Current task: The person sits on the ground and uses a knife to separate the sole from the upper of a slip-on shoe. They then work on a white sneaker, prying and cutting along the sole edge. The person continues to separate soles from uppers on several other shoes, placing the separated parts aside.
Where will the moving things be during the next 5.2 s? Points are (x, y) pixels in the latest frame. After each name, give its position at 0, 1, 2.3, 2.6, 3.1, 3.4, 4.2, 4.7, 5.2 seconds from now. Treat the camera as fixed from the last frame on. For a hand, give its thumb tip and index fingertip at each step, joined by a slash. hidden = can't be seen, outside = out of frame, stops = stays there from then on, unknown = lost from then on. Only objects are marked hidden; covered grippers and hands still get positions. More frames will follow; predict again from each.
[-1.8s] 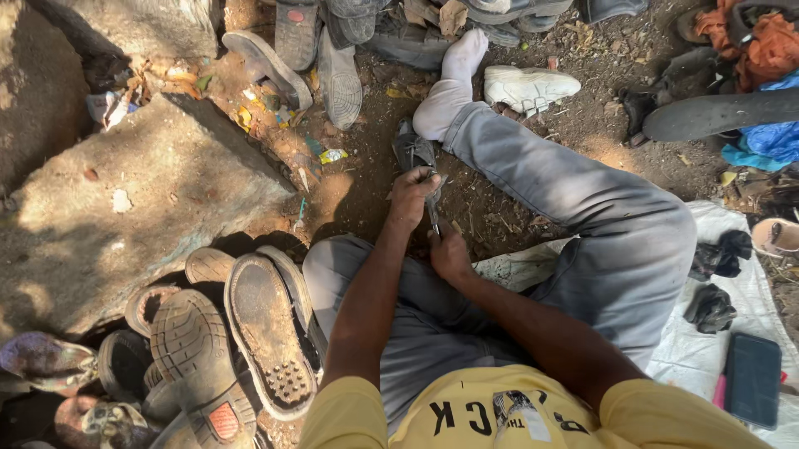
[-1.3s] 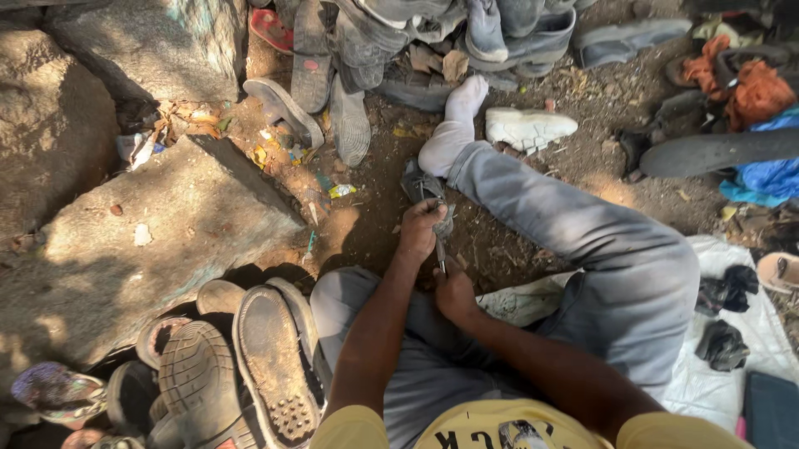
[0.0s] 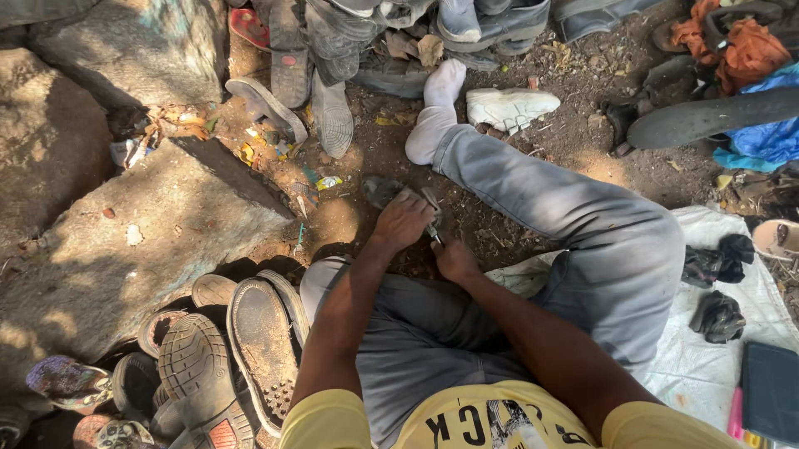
knife: (433, 233) (438, 211) (412, 201) (416, 216) (420, 237) (422, 236) (426, 236) (430, 246) (430, 227)
dark slip-on shoe upper: (393, 196) (390, 198) (391, 182) (391, 181) (393, 179) (389, 180) (396, 183) (398, 188) (397, 190)
left hand: (428, 215)/(428, 214) (412, 170)/(409, 176) (397, 177)/(398, 179) (393, 174)/(394, 172) (412, 187)/(384, 172) (413, 190)/(389, 190) (404, 181)/(391, 192) (402, 180)/(396, 199) (396, 178)/(401, 192)
right hand: (435, 242)/(438, 237) (441, 221)/(444, 211) (418, 224)/(422, 205) (417, 228)/(421, 202) (425, 248)/(432, 245) (430, 225)/(429, 208) (425, 252)/(436, 251) (430, 265)/(437, 249) (424, 245)/(430, 241)

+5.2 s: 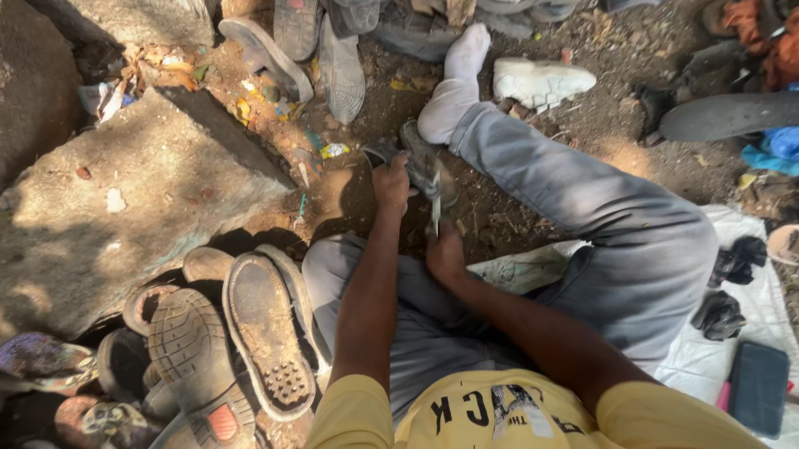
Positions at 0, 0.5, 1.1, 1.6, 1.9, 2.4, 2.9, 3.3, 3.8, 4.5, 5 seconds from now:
knife: (436, 212) (430, 211) (419, 194) (410, 179) (432, 228) (434, 201) (447, 206) (445, 203) (441, 195) (439, 188) (488, 152)
dark slip-on shoe upper: (402, 170) (403, 170) (380, 165) (374, 170) (352, 175) (396, 155) (397, 174) (379, 178) (250, 85) hidden hidden
dark shoe sole: (428, 162) (428, 162) (428, 162) (428, 162) (428, 162) (428, 162) (428, 162) (428, 162) (428, 162) (418, 160) (324, 202)
left hand: (401, 156)/(406, 172) (396, 162)/(399, 170) (395, 172)/(388, 177) (389, 174)/(381, 176) (353, 164)/(348, 161) (412, 164)/(389, 162) (401, 180)/(388, 179) (371, 158)/(370, 160) (279, 80)/(271, 81) (416, 137)/(403, 146) (336, 233)/(319, 211)
right hand: (429, 231)/(434, 226) (424, 223)/(439, 205) (418, 179)/(411, 160) (418, 199)/(410, 183) (443, 248)/(435, 219) (445, 215)/(442, 195) (464, 232)/(466, 211) (463, 225)/(464, 223) (461, 227)/(462, 207) (458, 222)/(457, 212) (489, 177)/(498, 161)

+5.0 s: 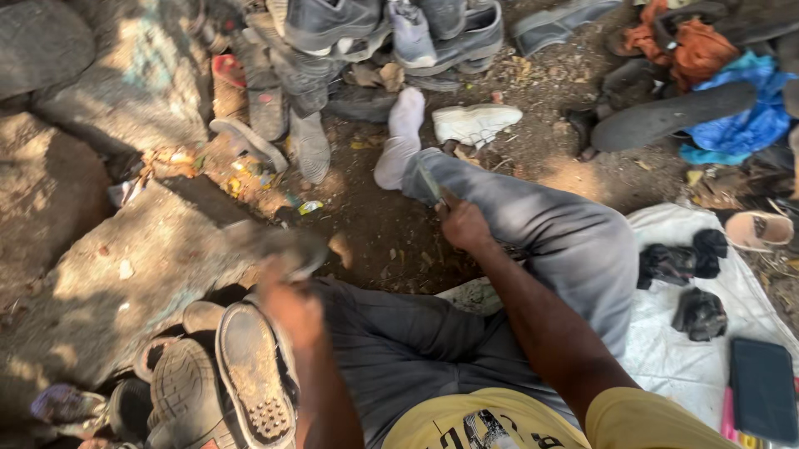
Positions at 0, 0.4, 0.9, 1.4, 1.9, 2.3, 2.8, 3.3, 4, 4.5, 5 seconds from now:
knife: (434, 190) (412, 176) (479, 88) (403, 161) (403, 206) (391, 213) hidden hidden hidden (370, 221) hidden
white sneaker (upper): (476, 125) (476, 125) (466, 109) (379, 205) (359, 193) (378, 194) (374, 189) stops
left hand: (293, 274)/(277, 258) (309, 220)/(312, 204) (370, 195)/(365, 195) (329, 198)/(329, 193) (359, 220)/(339, 218) (369, 228)/(364, 219) (368, 221)/(364, 217) (368, 218)/(365, 218) (368, 221)/(365, 220) stops
right hand: (439, 211)/(445, 196) (416, 198)/(430, 191) (485, 118)/(500, 107) (402, 189)/(417, 169) (406, 225)/(418, 226) (397, 230)/(406, 231) (398, 220)/(403, 217) (391, 231)/(385, 207) (391, 234)/(388, 218) (392, 238)/(391, 218) (378, 235)/(380, 220)

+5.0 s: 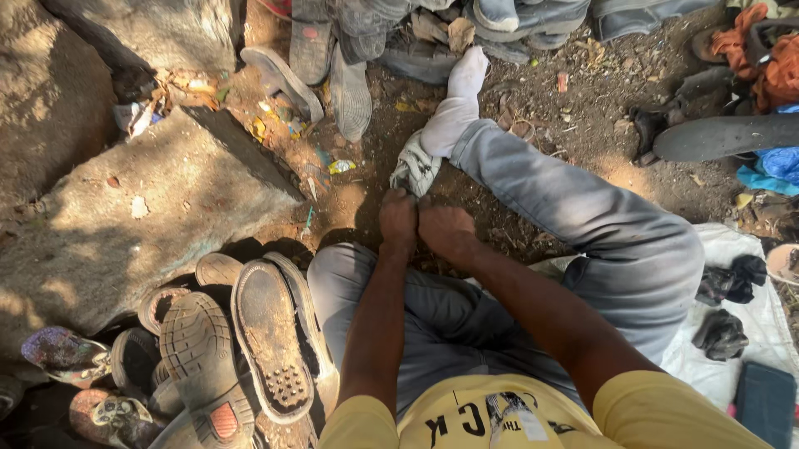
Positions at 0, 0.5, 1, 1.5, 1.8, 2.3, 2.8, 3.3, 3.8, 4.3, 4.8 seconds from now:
knife: hidden hidden hidden (429, 213) (432, 224) (435, 222) (437, 229) (443, 237) (447, 235) (465, 229) (455, 200)
white sneaker (upper): (416, 167) (419, 174) (418, 175) (417, 175) (420, 177) (423, 176) (434, 180) (443, 189) (449, 195) (424, 206) (412, 193)
left hand: (412, 205)/(412, 205) (416, 204)/(416, 203) (414, 208)/(415, 201) (416, 204)/(411, 199) (419, 204)/(414, 200) (427, 204)/(423, 201) (437, 203)/(438, 205) (446, 195)/(448, 191) (443, 222)/(454, 206) (452, 220)/(453, 215) (442, 193)/(438, 187)
right hand: (431, 221)/(434, 204) (437, 227)/(439, 207) (440, 232)/(440, 215) (430, 222)/(430, 218) (437, 235)/(436, 235) (434, 231)/(434, 228) (432, 237)/(435, 233) (438, 245)/(436, 249) (447, 236)/(440, 239) (466, 236)/(467, 229) (458, 208)/(461, 203)

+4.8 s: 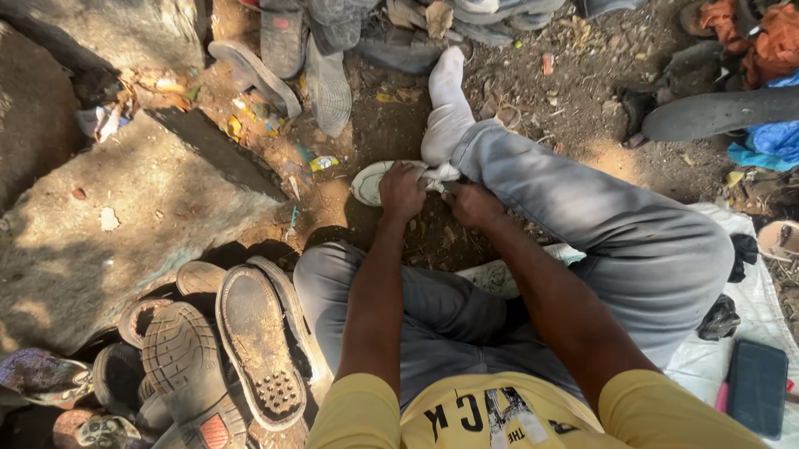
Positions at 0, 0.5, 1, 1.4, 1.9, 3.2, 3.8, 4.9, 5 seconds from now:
knife: (441, 188) (447, 203) (437, 189) (432, 190) (419, 198) (430, 183) hidden (421, 236) (423, 239)
white sneaker (upper): (397, 182) (401, 180) (400, 185) (396, 179) (391, 169) (408, 166) stops
left hand: (428, 181)/(423, 175) (430, 174)/(424, 164) (420, 172)/(414, 171) (419, 167)/(411, 168) (404, 163)/(404, 158) (417, 167)/(403, 159) (410, 165)/(398, 165) (399, 165)/(393, 171) (398, 165)/(395, 171)
right hand: (445, 196)/(448, 191) (455, 219)/(460, 214) (437, 198)/(442, 192) (436, 205)/(440, 201) (426, 230)/(432, 220) (432, 194)/(437, 188) (436, 214)/(439, 204) (418, 244)/(423, 247) (420, 250)/(425, 247)

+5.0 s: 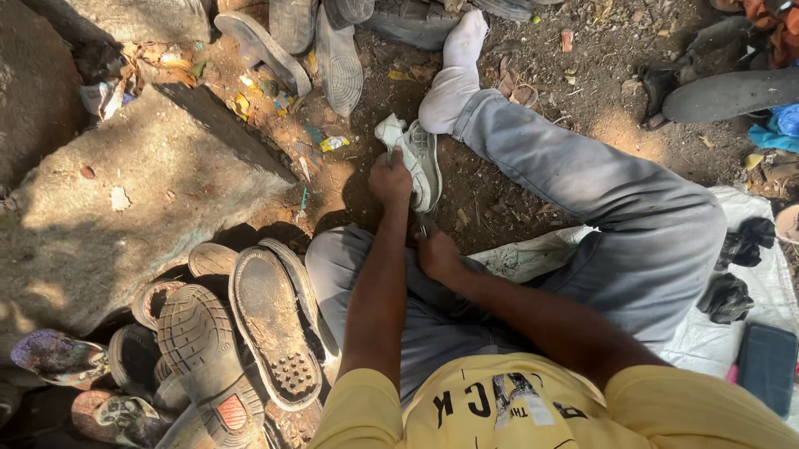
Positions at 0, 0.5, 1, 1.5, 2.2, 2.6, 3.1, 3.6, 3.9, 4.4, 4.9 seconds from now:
knife: (422, 226) (434, 226) (440, 213) (435, 148) (433, 145) (426, 163) (416, 188) (425, 178) (420, 178) (427, 191) (437, 204)
white sneaker (upper): (406, 156) (399, 166) (392, 167) (374, 168) (360, 168) (359, 168) (367, 182) (373, 173) (378, 184) (384, 193) (388, 219)
white sneaker sole: (428, 165) (430, 172) (433, 161) (422, 162) (419, 154) (417, 148) (426, 150) stops
left hand: (397, 152)/(394, 158) (395, 160)/(383, 157) (392, 174)/(371, 134) (403, 138)/(396, 143) (403, 146)/(396, 147) (397, 155)/(387, 144) (394, 167)/(363, 151) (408, 163)/(376, 140) (409, 183)/(374, 154) (403, 203)/(381, 174) (411, 231)/(402, 209)
right hand: (419, 237)/(425, 234) (439, 247)/(439, 223) (446, 225)/(447, 210) (423, 164)/(424, 148) (417, 164)/(417, 151) (412, 190)/(413, 179) (433, 217)/(426, 184) (439, 197)/(427, 165) (435, 202)/(419, 165) (445, 213)/(427, 182) (456, 225)/(451, 212)

